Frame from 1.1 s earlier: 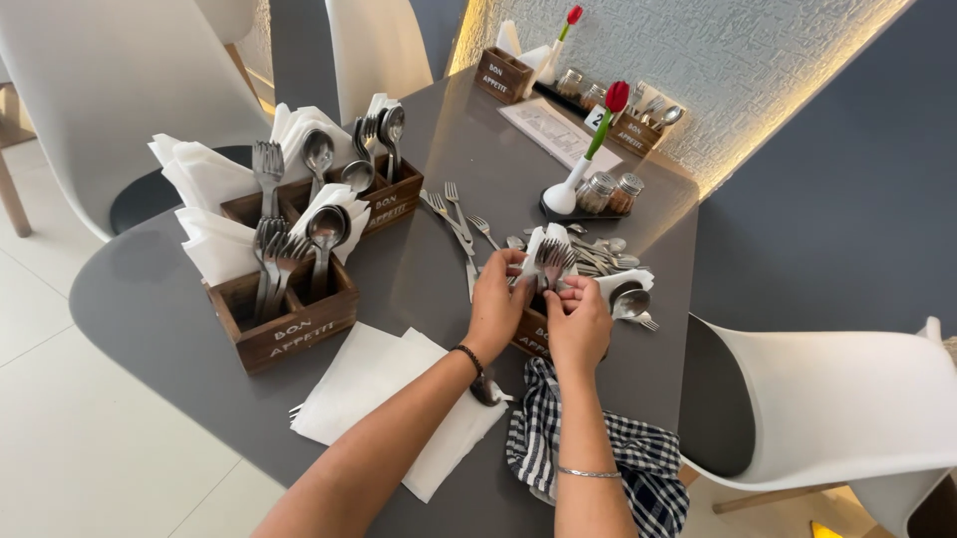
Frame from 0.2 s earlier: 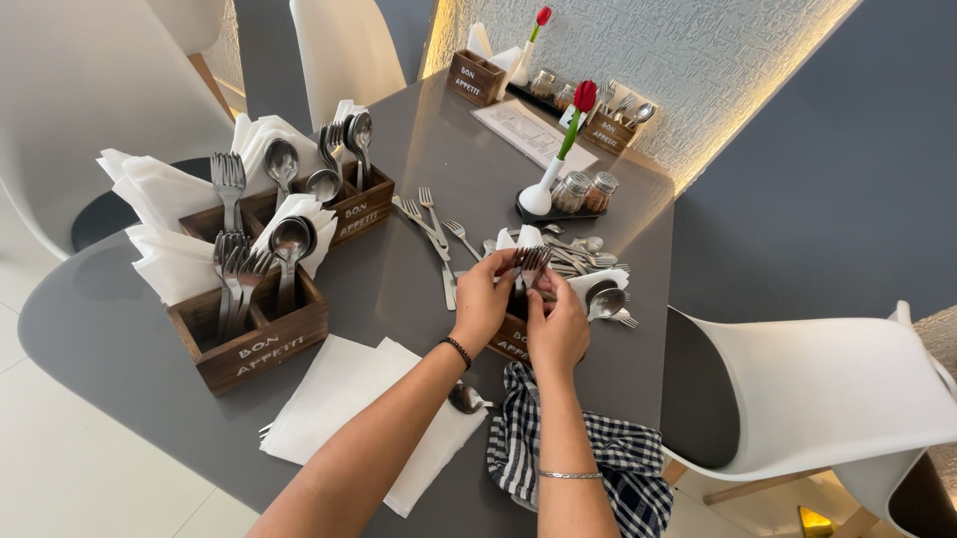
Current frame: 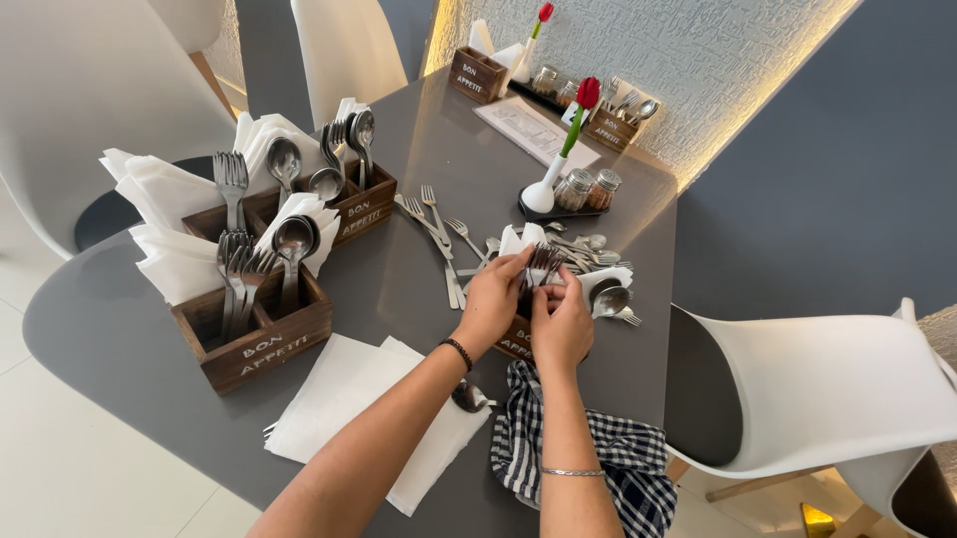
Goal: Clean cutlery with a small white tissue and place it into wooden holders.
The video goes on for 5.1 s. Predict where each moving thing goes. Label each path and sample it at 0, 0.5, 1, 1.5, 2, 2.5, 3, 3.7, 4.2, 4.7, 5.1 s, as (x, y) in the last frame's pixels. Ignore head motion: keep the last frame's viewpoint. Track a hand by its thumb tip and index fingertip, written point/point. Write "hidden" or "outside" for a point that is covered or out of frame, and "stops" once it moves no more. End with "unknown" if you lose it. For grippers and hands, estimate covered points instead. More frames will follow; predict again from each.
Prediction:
black and white checkered cloth: (601, 453) (601, 453) (601, 453) (601, 453) (600, 463) (579, 427) (599, 446) (617, 448) (615, 448) (608, 439) (607, 438)
steel fork: hidden hidden hidden (442, 218) (433, 257) (421, 309) stops
steel fork: hidden hidden hidden (451, 222) (425, 313) (439, 320) stops
left hand: (516, 277)/(528, 247) (510, 280)/(523, 248) (460, 239)/(439, 210) (436, 247)/(442, 246) (422, 279)/(432, 256) (439, 275)/(447, 267) (527, 380)/(540, 362) (544, 426)/(586, 398) (545, 432)/(585, 405) (544, 427)/(583, 408) (547, 415)/(580, 390)
right hand: (538, 290)/(559, 268) (542, 286)/(558, 271) (536, 285)/(556, 272) (533, 287)/(550, 271) (518, 368)/(524, 353) (622, 390)/(623, 401) (550, 383)/(561, 381) (640, 386)/(629, 381) (648, 383)/(623, 382) (655, 387)/(626, 387) (658, 392)/(625, 389)

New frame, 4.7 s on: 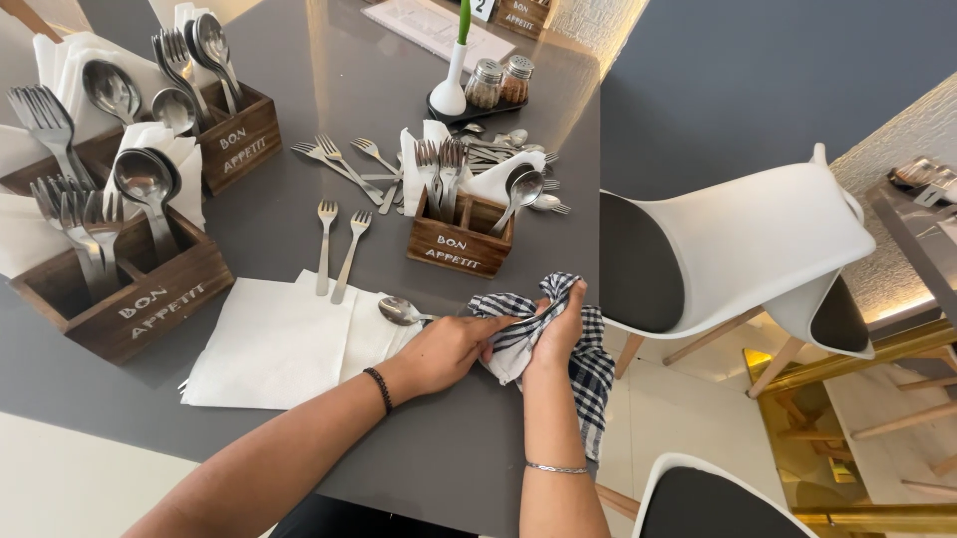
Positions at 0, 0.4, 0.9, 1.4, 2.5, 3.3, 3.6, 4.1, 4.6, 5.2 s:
black and white checkered cloth: (556, 344) (556, 344) (541, 345) (549, 342) (545, 345) (544, 337) (538, 345) (528, 353) (511, 362) (510, 363)
steel fork: hidden hidden (486, 283) (489, 271) hidden hidden (503, 274) (466, 287) (427, 290) (417, 274)
left hand: (479, 343)/(513, 316) (477, 329)/(504, 298) (455, 315)/(477, 280) (455, 318)/(479, 275) (466, 331)/(486, 298) (471, 332)/(493, 299) (466, 322)/(483, 291) (450, 291)/(458, 272) (416, 270)/(421, 257) (393, 251)/(420, 233)
right hand: (586, 283)/(559, 289) (589, 287)/(558, 291) (533, 278)/(521, 268) (497, 273)/(512, 261) (503, 279)/(508, 266) (523, 275)/(516, 272) (490, 287)/(497, 274) (481, 292)/(480, 284) (426, 327)/(434, 295) (422, 332)/(424, 322)

